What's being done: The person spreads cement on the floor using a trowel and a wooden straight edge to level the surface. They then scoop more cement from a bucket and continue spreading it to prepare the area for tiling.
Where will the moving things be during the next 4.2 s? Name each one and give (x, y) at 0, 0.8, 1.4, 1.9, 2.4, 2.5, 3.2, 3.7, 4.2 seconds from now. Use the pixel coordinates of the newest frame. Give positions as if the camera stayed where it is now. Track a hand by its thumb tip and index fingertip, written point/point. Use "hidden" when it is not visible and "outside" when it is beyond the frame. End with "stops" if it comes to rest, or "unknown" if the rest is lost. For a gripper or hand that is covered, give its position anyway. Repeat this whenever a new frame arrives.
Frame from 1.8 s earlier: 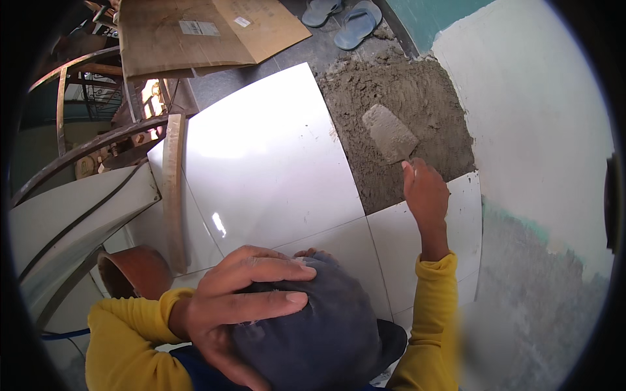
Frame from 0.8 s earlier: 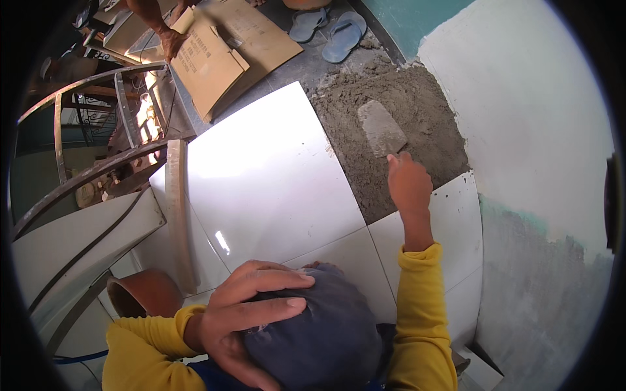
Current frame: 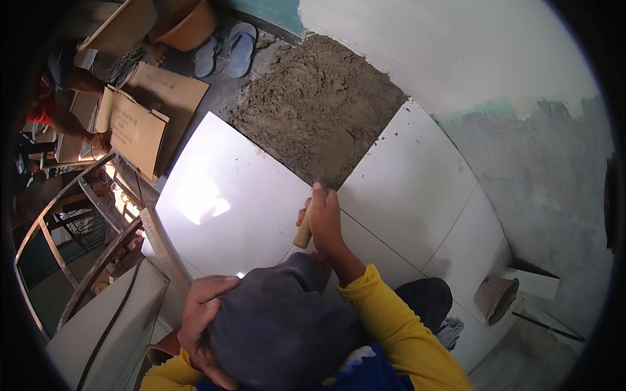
steel trowel with wooden handle: (325, 176) (373, 170) (327, 140) (288, 116) (349, 87) (358, 92) (353, 96) (375, 115) (357, 100)
left hand: (225, 382)/(212, 300) (235, 390)/(213, 298) (246, 383)/(223, 294) (249, 382)/(221, 281) (249, 379)/(220, 276) (247, 382)/(220, 278) (241, 380)/(211, 275) (236, 372)/(212, 267) (218, 341)/(206, 269)
right hand: (314, 185)/(312, 195) (372, 181)/(375, 191) (328, 148)/(319, 157) (288, 126)/(286, 139) (356, 96)/(368, 98) (366, 99)/(378, 101) (358, 109)/(369, 112) (370, 123)/(373, 138) (357, 104)/(347, 115)

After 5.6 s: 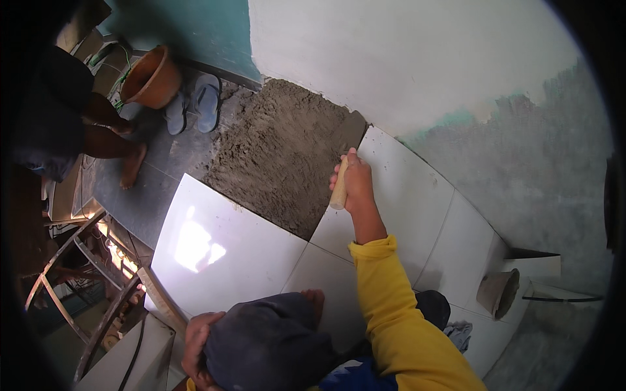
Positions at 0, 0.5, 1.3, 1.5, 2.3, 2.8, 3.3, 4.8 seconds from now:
steel trowel with wooden handle: (348, 145) (376, 166) (358, 156) (349, 145) (305, 222) (347, 155) (332, 168) (362, 161)
left hand: (215, 385)/(200, 322) (213, 385)/(199, 324) outside/(205, 329) (218, 390)/(204, 328) (214, 388)/(194, 340) outside/(202, 339) (215, 387)/(199, 331) outside/(207, 335)
right hand: (355, 151)/(342, 160) (379, 170)/(365, 174) (358, 158)/(346, 164) (351, 147)/(340, 154) (303, 232)/(294, 239) (347, 155)/(337, 163) (330, 168)/(317, 177) (371, 165)/(376, 179)

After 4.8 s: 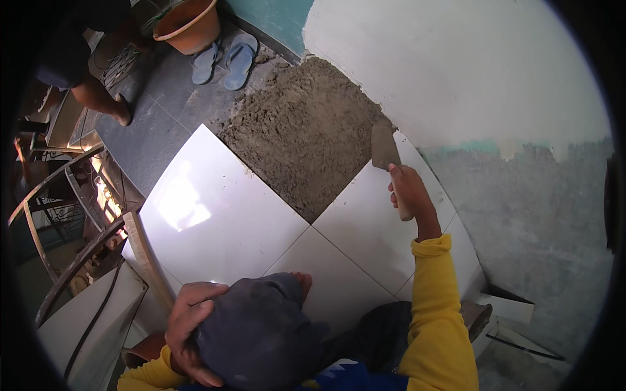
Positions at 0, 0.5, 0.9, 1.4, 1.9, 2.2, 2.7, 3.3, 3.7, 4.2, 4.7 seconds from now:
steel trowel with wooden handle: (387, 160) (387, 186) (340, 206) (312, 230) (291, 195) (306, 162) (307, 176) (227, 258) stops
wooden straight edge: (149, 268) (149, 268) (149, 268) (149, 268) (149, 268) (149, 268) (149, 268) (149, 262) (293, 151) (360, 98) (362, 93)
left hand: outside/(204, 302) outside/(208, 303) outside/(219, 309) outside/(218, 314) outside/(218, 310) outside/(218, 302) (228, 356)/(208, 308) (164, 277)/(143, 267) (271, 169)/(289, 142) (343, 94)/(360, 85) (339, 76)/(346, 61)
right hand: (392, 167)/(392, 182) (390, 197)/(398, 201) (353, 217)/(348, 227) (322, 249)/(320, 255) (291, 207)/(289, 216) (304, 171)/(297, 180) (306, 205)/(321, 195) (248, 266)/(250, 242) (387, 170)/(415, 143) (405, 148)/(421, 145) (407, 145)/(416, 141)

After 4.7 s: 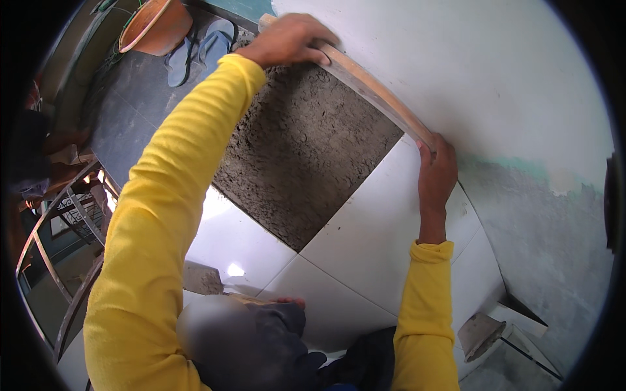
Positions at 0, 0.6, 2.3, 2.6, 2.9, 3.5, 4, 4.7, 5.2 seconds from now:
wooden straight edge: (357, 76) (353, 74) (326, 102) (336, 92) (318, 106) (306, 121) (302, 134) (284, 139) (269, 153)
left hand: (323, 56)/(331, 36) (273, 15)/(267, 20) (248, 42)/(250, 43) (251, 34)/(253, 35) (241, 45)/(243, 47) (229, 57)/(234, 59) (219, 66)/(225, 68) (217, 75)/(221, 76) (200, 90)/(208, 93)
right hand: (421, 144)/(434, 137) (417, 143)/(429, 136) (397, 175)/(408, 163) (400, 166)/(412, 156) (390, 178)/(402, 167) (378, 194)/(389, 182) (369, 203)/(381, 189) (362, 214)/(373, 202) (353, 224)/(363, 212)

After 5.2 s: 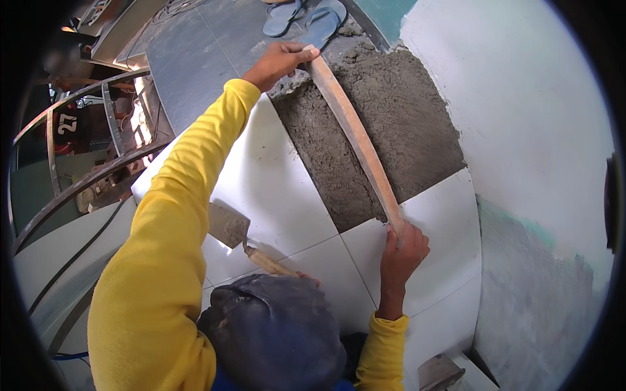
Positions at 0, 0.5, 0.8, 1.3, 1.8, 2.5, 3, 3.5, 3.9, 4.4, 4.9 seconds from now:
steel trowel with wooden handle: (239, 233) (239, 233) (239, 233) (250, 231) (385, 255) (362, 191) (326, 92) (348, 95) (373, 207) (336, 161) (336, 73)
wooden straight edge: (358, 136) (366, 132) (337, 124) (173, 85) (139, 187) (191, 231) (200, 228) stops
left hand: (319, 51)/(319, 57) (324, 48)/(321, 51) (277, 15)/(288, 22) unknown
right hand: (393, 228)/(405, 221) (400, 223)/(414, 215) (386, 232)/(409, 227) (274, 269)/(285, 258) (361, 278)/(368, 273) (342, 222)/(344, 220) (307, 126)/(311, 123) (346, 140)/(336, 133) (363, 236)/(368, 229) (319, 197)/(331, 188) (331, 98)/(324, 101)

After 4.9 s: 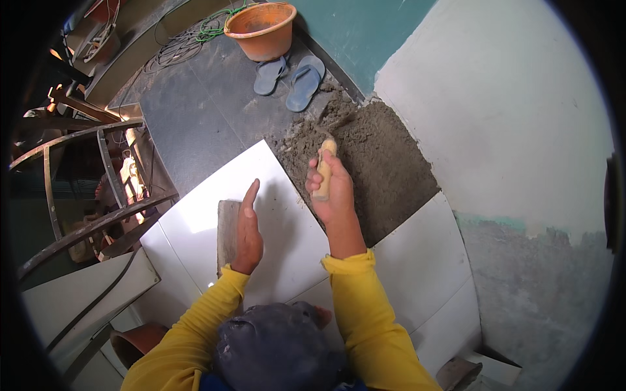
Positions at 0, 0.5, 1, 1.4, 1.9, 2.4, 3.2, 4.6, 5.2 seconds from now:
steel trowel with wooden handle: (332, 132) (376, 178) (370, 211) (356, 226) (377, 215) (354, 194) (382, 229) (394, 220) (418, 179)
left hand: (249, 207)/(256, 183) (248, 220)/(256, 199) (249, 255)/(265, 239) (224, 370)/(301, 318) (223, 374)/(301, 321) (231, 365)/(305, 316) (226, 378)/(306, 322) (234, 374)/(303, 320) (238, 365)/(302, 314)
right hand: (330, 154)/(323, 157) (382, 209)/(374, 204) (374, 233)/(383, 223) (370, 242)/(380, 241) (391, 248)/(399, 230) (365, 223)/(377, 207) (389, 262)/(395, 243) (408, 248)/(414, 230) (426, 201)/(429, 188)

